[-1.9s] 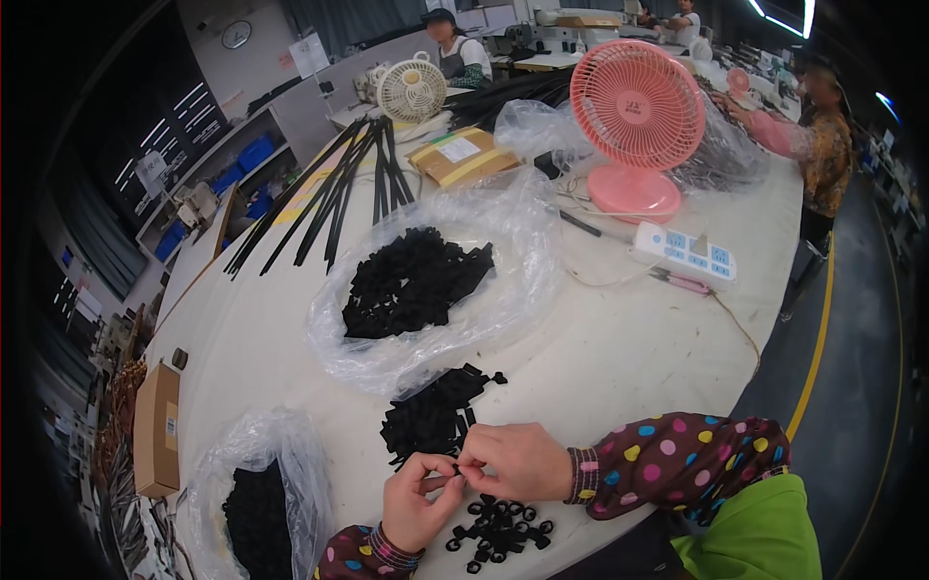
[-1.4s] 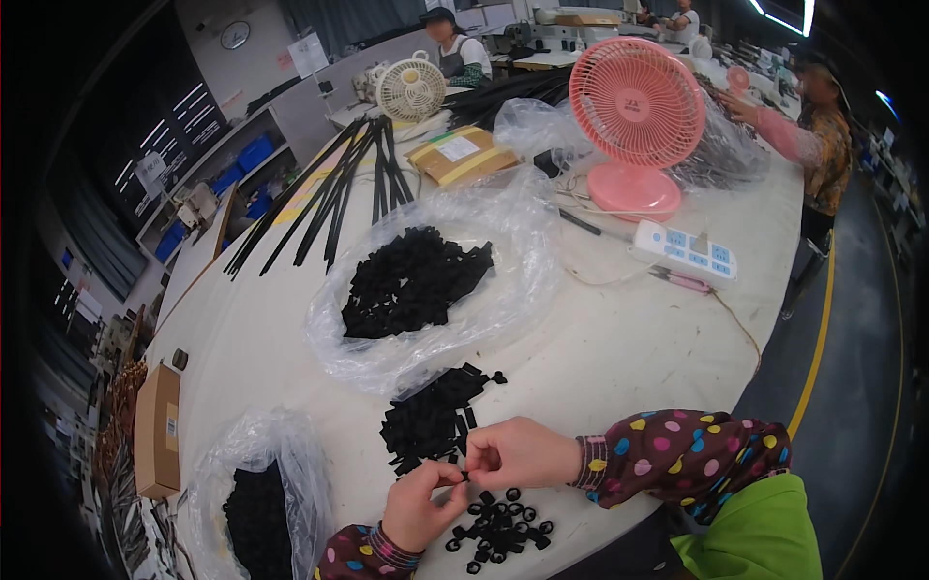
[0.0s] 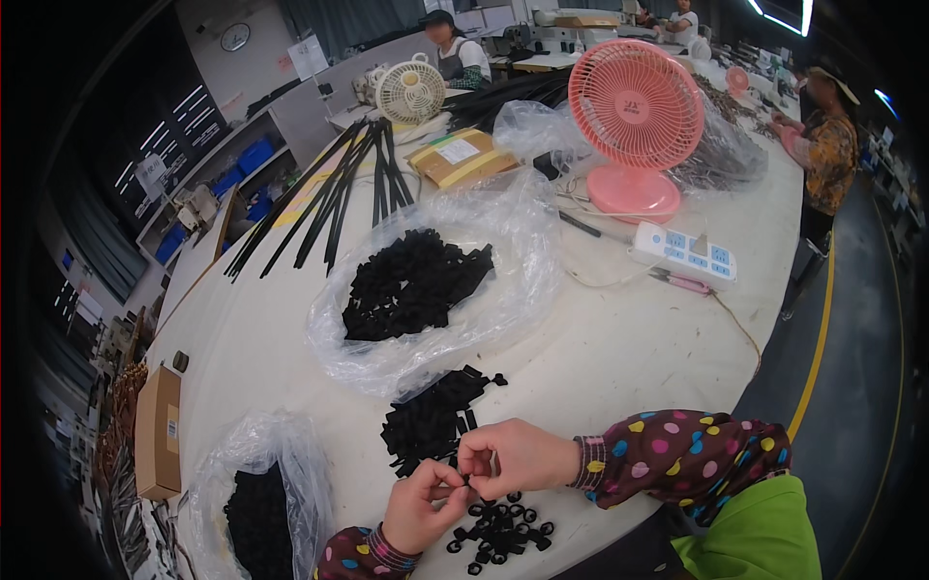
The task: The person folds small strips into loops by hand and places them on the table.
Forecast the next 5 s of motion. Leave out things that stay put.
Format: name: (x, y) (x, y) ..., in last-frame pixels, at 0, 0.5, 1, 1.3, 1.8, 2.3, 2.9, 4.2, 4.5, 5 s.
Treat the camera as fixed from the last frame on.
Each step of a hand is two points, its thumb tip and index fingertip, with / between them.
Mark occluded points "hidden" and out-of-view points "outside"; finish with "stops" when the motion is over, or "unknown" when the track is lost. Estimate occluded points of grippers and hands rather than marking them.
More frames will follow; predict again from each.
small black strip loop: (466, 480) (465, 485) (452, 493) (448, 476) (445, 493) (450, 472) stops
left hand: (465, 490)/(456, 482) (463, 495)/(456, 486) (449, 500)/(442, 486) (448, 484)/(436, 471) (447, 504)/(436, 492) (450, 483)/(438, 475) (449, 483)/(436, 476) (444, 479)/(431, 466) (440, 478)/(433, 470) (458, 478)/(442, 447)
right hand: (474, 486)/(473, 477) (476, 485)/(470, 480) (461, 500)/(458, 497) (466, 483)/(462, 470) (458, 499)/(454, 497) (463, 480)/(462, 466) (469, 487)/(467, 471) (460, 482)/(464, 472) (458, 487)/(464, 480) (461, 471)/(456, 467)

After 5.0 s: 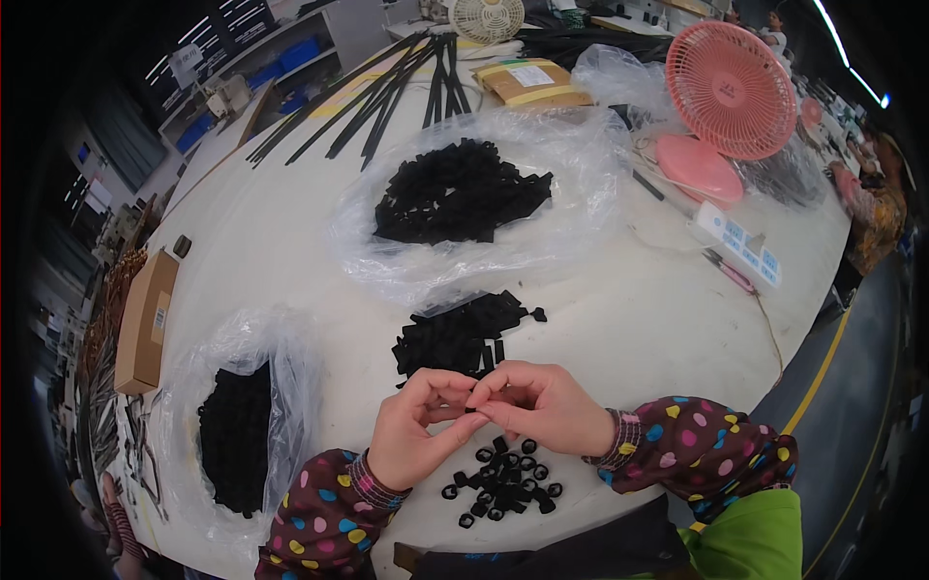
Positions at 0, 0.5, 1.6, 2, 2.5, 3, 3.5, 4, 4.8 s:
small black strip loop: (539, 315) (534, 320) (489, 383) (490, 394) (491, 384) (488, 390) (490, 401) (490, 388) (480, 383)
left hand: (474, 417)/(464, 379) (506, 474)/(505, 456) (479, 388)/(473, 381) (477, 385)/(491, 401) (484, 393)/(482, 384) (478, 394)/(473, 384) (478, 398)/(482, 412) (476, 385)/(478, 380) (475, 395)/(482, 369)
right hand: (482, 411)/(476, 405) (543, 331)/(544, 312) (506, 389)/(507, 376) (502, 395)/(495, 384) (503, 387)/(504, 379) (500, 395)/(505, 385) (500, 400)/(499, 394) (502, 399)/(504, 395) (508, 378)/(501, 370)

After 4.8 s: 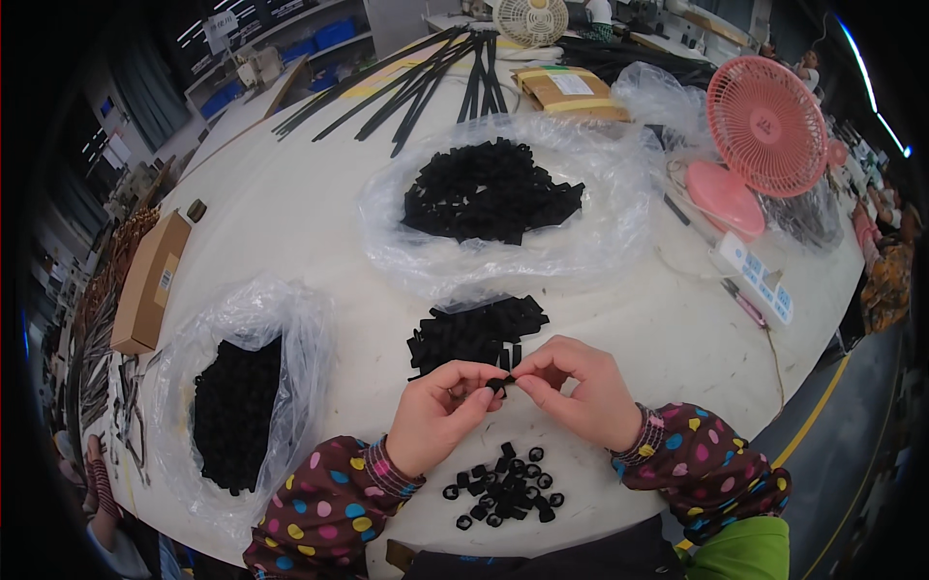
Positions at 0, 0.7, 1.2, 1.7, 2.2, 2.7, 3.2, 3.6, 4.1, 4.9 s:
small black strip loop: (498, 383) (515, 406) (525, 449) (521, 453) (507, 397) (502, 401) stops
left hand: (490, 395)/(500, 370) (501, 406)/(503, 398) (506, 411)/(502, 412) (498, 408)/(493, 402) (502, 413)/(499, 385) (497, 412)/(500, 391) (502, 420)/(496, 401) (498, 412)/(492, 395) (503, 423)/(497, 408) (495, 394)/(496, 400)
right hand: (526, 381)/(520, 372) (526, 411)/(523, 395) (524, 424)/(532, 416) (533, 449)/(535, 443) (515, 395)/(511, 399) (523, 404)/(514, 390) (523, 417)/(522, 399) (520, 415)/(521, 396) (514, 419)/(521, 401) (513, 412)/(524, 398)

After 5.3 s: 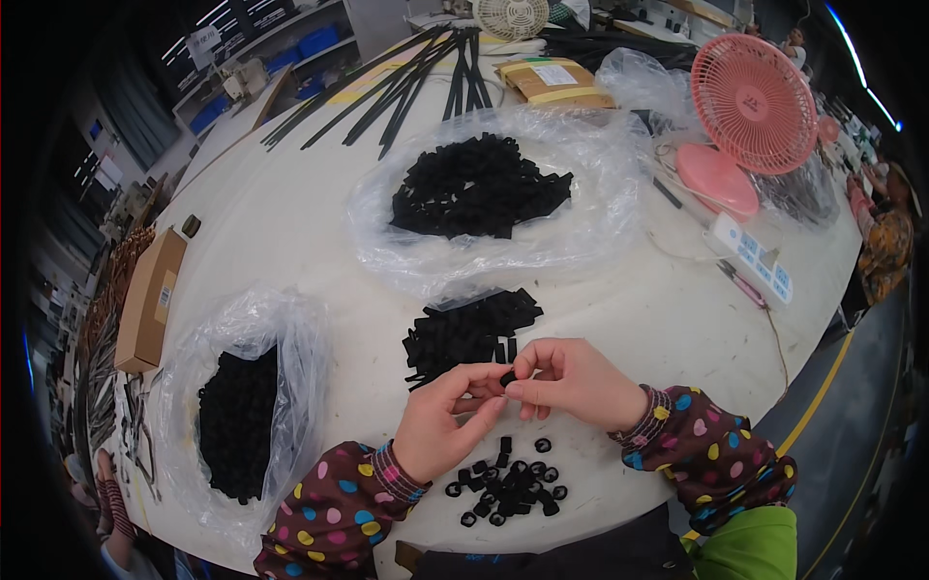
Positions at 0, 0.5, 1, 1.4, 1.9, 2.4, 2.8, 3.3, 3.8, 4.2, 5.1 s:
small black strip loop: (508, 378) (499, 379) (497, 378) (503, 427) hidden hidden hidden hidden hidden hidden hidden
small black strip loop: hidden hidden hidden hidden (513, 377) (496, 388) (497, 386) (490, 391) (492, 403) (501, 410) (504, 397)
left hand: (496, 395)/(501, 376) (494, 395)/(489, 376) (493, 392)/(489, 375) (505, 431)/(498, 414) (482, 391)/(474, 379) (490, 401)/(494, 377) (483, 393)/(490, 377) (479, 401)/(474, 393) (487, 409)/(482, 399) (486, 395)/(497, 401) (502, 416)/(497, 402)
right hand: (513, 391)/(521, 386) (513, 388)/(512, 371) (510, 390)/(511, 375) (519, 360)/(515, 342) (523, 384)/(527, 370) (508, 392)/(505, 387) (507, 386)/(507, 384) (500, 397)/(500, 392) (501, 413)/(504, 413) (510, 417)/(515, 413) (510, 402)/(526, 394)

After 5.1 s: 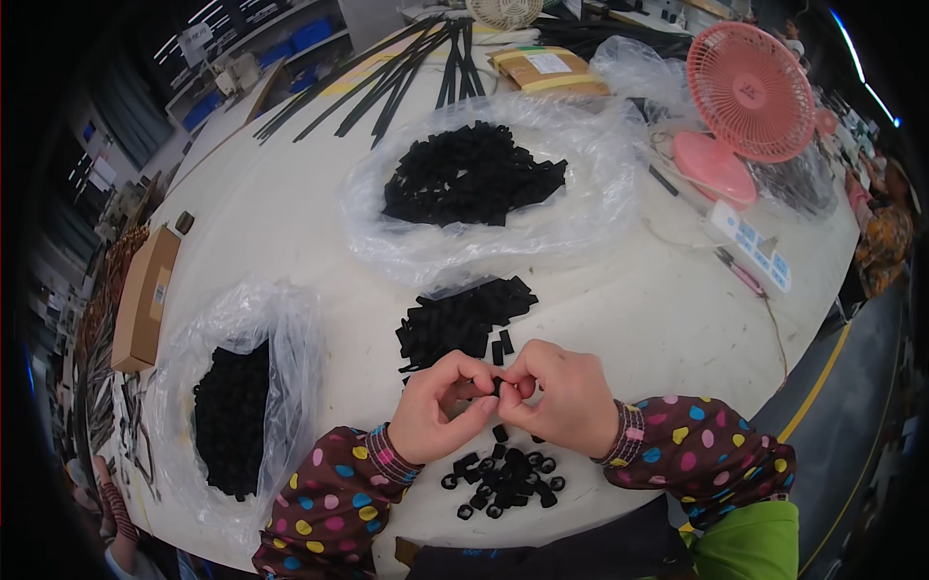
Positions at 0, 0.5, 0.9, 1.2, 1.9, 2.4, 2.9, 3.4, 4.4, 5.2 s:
small black strip loop: (496, 387) (496, 395) (496, 411) (488, 413) (490, 390) (496, 420) (484, 415) (482, 404) (479, 397) (485, 382)
left hand: (494, 406)/(490, 392) (485, 408)/(481, 395) (490, 423)/(485, 408) (472, 426)/(471, 404) (475, 406)/(480, 386) (486, 430)/(483, 421) (465, 419)/(472, 409) (477, 408)/(473, 397) (475, 404)/(462, 388) (476, 399)/(474, 385)
right hand: (503, 392)/(519, 384) (513, 393)/(510, 379) (508, 417)/(512, 397) (497, 417)/(490, 408) (501, 393)/(501, 392) (505, 427)/(501, 417) (494, 415)/(489, 413) (494, 418)/(496, 397) (487, 415)/(497, 396) (495, 394)/(500, 389)

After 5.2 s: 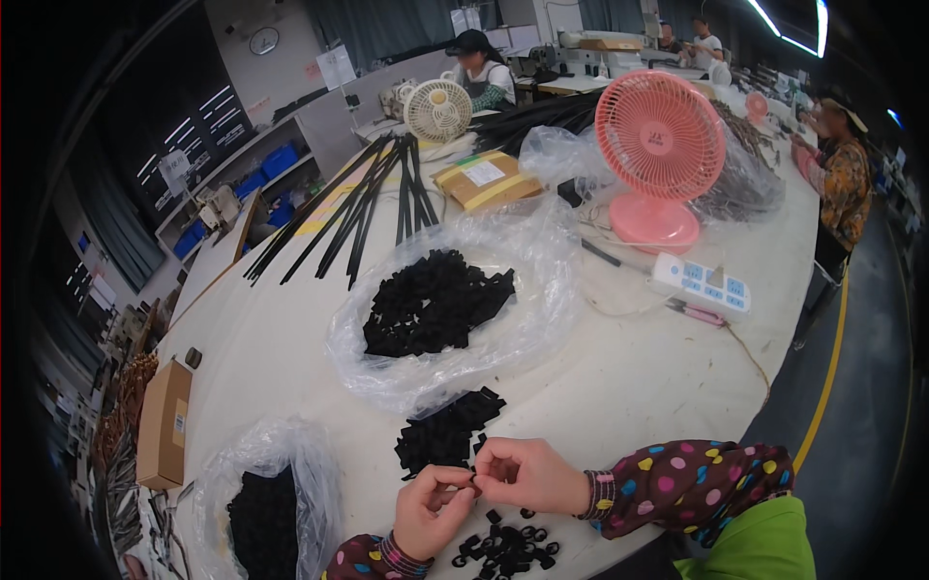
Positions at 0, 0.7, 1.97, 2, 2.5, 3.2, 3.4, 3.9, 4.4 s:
small black strip loop: hidden hidden (470, 481) (470, 483) (468, 485) (459, 498) (461, 499) (466, 495) (455, 486)
left hand: (469, 491)/(466, 481) (508, 531)/(502, 523) (470, 491)/(462, 473) (472, 493)/(464, 473) (471, 497)/(469, 479) (458, 500)/(446, 498) (460, 500)/(448, 495) (457, 492)/(461, 492) (460, 496)/(447, 487)
right hand: (482, 484)/(486, 480) (502, 426)/(505, 409) (488, 478)/(489, 464) (485, 483)/(486, 469) (477, 489)/(482, 477) (471, 505)/(474, 495) (475, 509)/(479, 499) (477, 503)/(481, 495) (467, 493)/(480, 484)

